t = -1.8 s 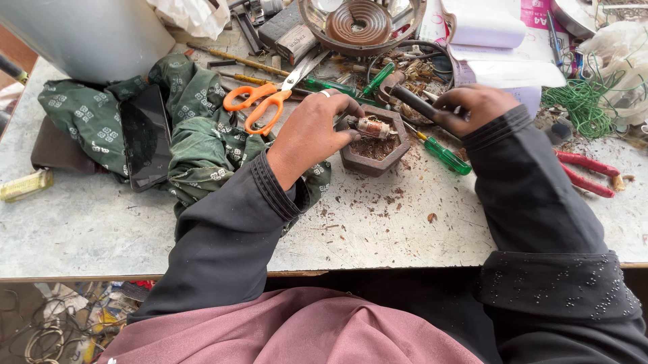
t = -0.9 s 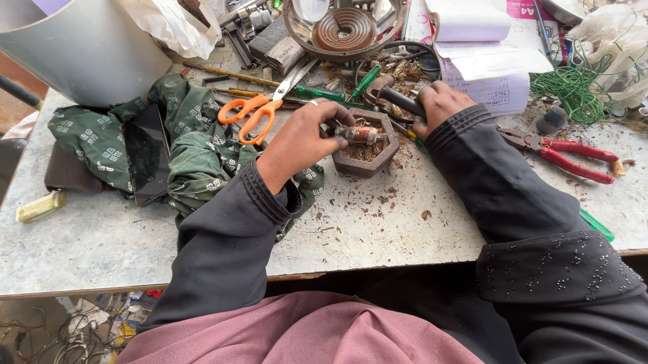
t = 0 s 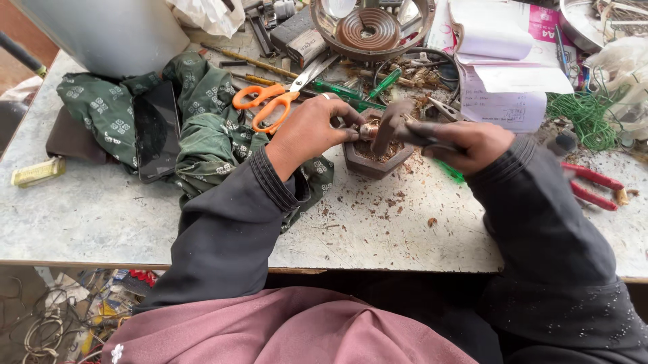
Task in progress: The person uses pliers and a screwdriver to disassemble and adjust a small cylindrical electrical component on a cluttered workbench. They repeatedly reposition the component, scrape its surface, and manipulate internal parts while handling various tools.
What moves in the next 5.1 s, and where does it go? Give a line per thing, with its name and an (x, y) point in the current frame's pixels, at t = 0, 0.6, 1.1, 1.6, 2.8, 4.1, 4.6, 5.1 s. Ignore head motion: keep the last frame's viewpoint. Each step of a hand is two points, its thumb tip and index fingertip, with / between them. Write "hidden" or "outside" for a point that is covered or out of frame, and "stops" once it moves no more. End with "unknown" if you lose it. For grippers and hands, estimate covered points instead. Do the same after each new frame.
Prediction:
small cylindrical electrical component: (369, 130) (375, 131) (373, 140) (376, 142) (392, 124) (400, 129) (395, 128) (377, 115)
claw hammer with black handle: (420, 134) (473, 90) (494, 85) (453, 102) (439, 107) stops
left hand: (355, 139)/(360, 122) (352, 136)/(359, 119) (352, 133)/(360, 121) (353, 131)/(368, 122) (391, 139)/(396, 121) (409, 147)/(409, 119) (401, 144)/(408, 126) (376, 115)/(381, 87)
right hand: (430, 156)/(414, 126) (457, 107)/(458, 66) (482, 96)/(476, 69) (443, 121)/(440, 90) (405, 152)/(410, 141) (413, 143)/(421, 136) (423, 134)/(422, 127) (409, 138)/(411, 121)

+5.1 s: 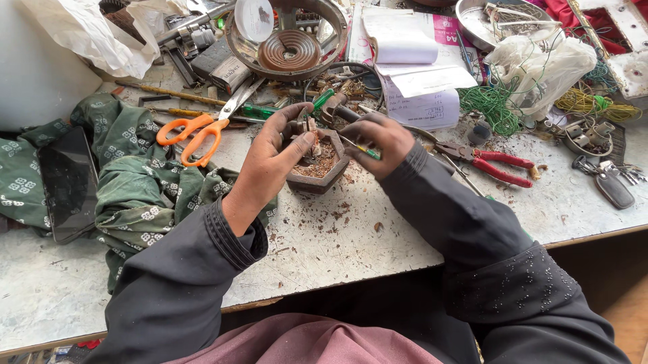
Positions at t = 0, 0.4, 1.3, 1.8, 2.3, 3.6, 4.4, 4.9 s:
small cylindrical electrical component: (310, 135) (287, 133) (267, 132) (268, 142) (291, 151) (320, 148) (330, 158) (320, 154)
short green-handled screwdriver with yellow collar: (370, 153) (374, 166) (360, 147) (344, 165) (357, 163) (366, 162) stops
left hand: (308, 136)/(310, 107) (282, 121)/(292, 100) (253, 103)/(267, 98) (245, 103)/(281, 122) (278, 116)/(308, 140) (322, 156)/(326, 134) (320, 166)/(333, 145) (318, 157)/(314, 146)
right hand: (346, 152)/(345, 135) (369, 160)/(368, 148) (357, 156)/(354, 136) (350, 183)/(329, 151) (356, 174)/(348, 150) (373, 183)/(370, 155) (369, 163)/(376, 152) (378, 142)/(380, 120)

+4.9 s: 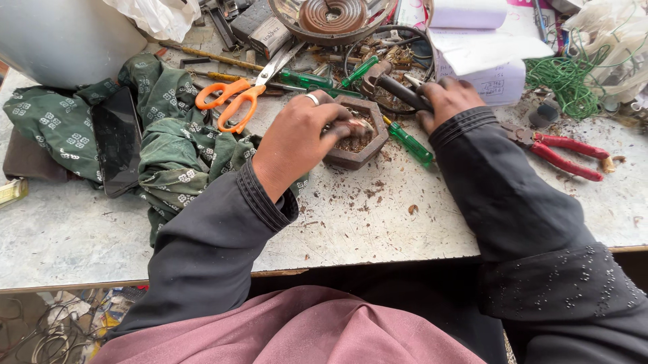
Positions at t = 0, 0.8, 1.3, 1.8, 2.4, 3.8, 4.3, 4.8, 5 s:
small cylindrical electrical component: (352, 127) (337, 124) (336, 123) (337, 125) (335, 128) (340, 121) (337, 115) (340, 109) (337, 114)
claw hammer with black handle: (407, 95) (349, 113) (365, 96) (384, 90) (386, 100) (353, 113) (368, 102) (446, 61) (381, 88)
left hand: (349, 130)/(346, 118) (332, 138)/(324, 119) (331, 136)/(322, 120) (330, 138)/(321, 123) (329, 140)/(321, 126) (334, 122)/(323, 113) (335, 120)/(320, 116) (334, 113)/(319, 111) (330, 117)/(318, 113)
right hand: (420, 117)/(424, 92) (396, 129)/(399, 92) (423, 118)/(428, 76) (410, 114)/(398, 79) (410, 114)/(404, 94) (401, 129)/(397, 92) (433, 119)/(422, 90) (451, 102)/(447, 87) (430, 101)/(426, 72)

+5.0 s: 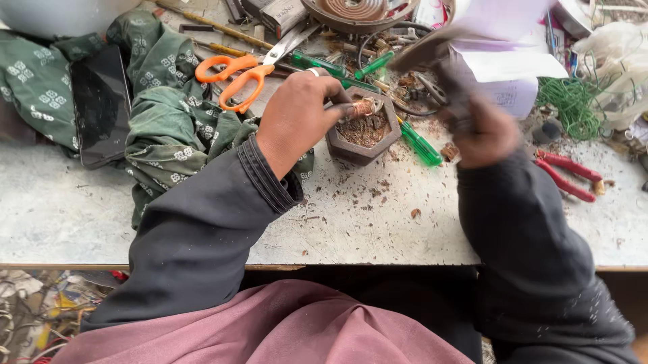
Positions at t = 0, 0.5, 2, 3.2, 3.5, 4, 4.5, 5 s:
claw hammer with black handle: (453, 83) (438, 87) (424, 98) (448, 91) (438, 94) (501, 69) (435, 101) (439, 99)
left hand: (353, 110)/(341, 104) (347, 126)/(339, 98) (358, 132)/(358, 110) (355, 110)/(352, 96) (363, 110)/(348, 103) (353, 117)/(344, 108) (355, 120)/(347, 110) (353, 110)/(348, 101)
right hand: (456, 106)/(454, 76) (437, 112)/(447, 71) (423, 123)/(451, 73) (449, 110)/(458, 69) (438, 123)/(439, 81) (495, 110)/(510, 66) (435, 119)/(437, 85) (447, 122)/(443, 85)

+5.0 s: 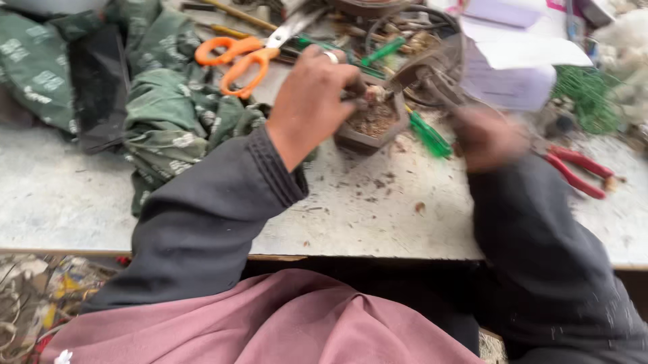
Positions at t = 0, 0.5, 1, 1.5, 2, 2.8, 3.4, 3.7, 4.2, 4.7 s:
small cylindrical electrical component: (372, 95) (362, 106) (387, 111) (388, 113) (369, 83) (380, 81) (375, 90) (379, 89) (375, 84) (373, 83)
claw hammer with black handle: (446, 93) (418, 94) (475, 129) stops
left hand: (357, 103)/(352, 93) (355, 119)/(349, 97) (387, 125)/(377, 106) (391, 122)/(378, 108) (379, 101)/(376, 87) (383, 94)/(391, 79) (385, 110)/(378, 95) (385, 107)/(386, 91) (379, 101)/(387, 77) (377, 94)/(376, 75)
right hand: (453, 117)/(450, 78) (426, 111)/(407, 85) (395, 136)/(411, 108) (401, 118)/(413, 118) (392, 96)/(394, 91) (398, 108)/(400, 93) (388, 116)/(404, 115) (406, 103)/(409, 102) (403, 105)/(410, 95) (391, 111)/(395, 99)

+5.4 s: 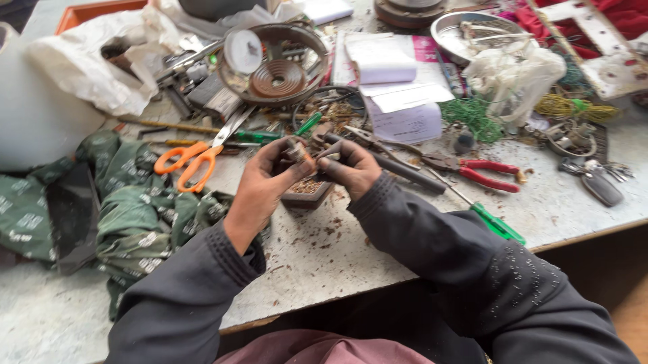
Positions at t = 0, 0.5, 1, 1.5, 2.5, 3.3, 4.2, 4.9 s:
small cylindrical electrical component: (300, 157) (292, 155) (293, 163) (298, 172) (292, 155) (298, 166) (297, 168) (315, 167)
left hand: (306, 167)/(304, 147) (301, 164)/(297, 143) (304, 170)/(304, 155) (305, 183)/(304, 155) (297, 165)/(292, 151) (315, 170)/(312, 156) (315, 174)/(309, 162) (319, 184)/(314, 160)
right hand: (324, 161)/(324, 157) (312, 167)/(314, 160) (319, 167)/(317, 159) (312, 154)/(318, 150) (310, 162)/(310, 147) (316, 154)/(317, 151) (324, 150)/(319, 144) (326, 148)/(323, 143)

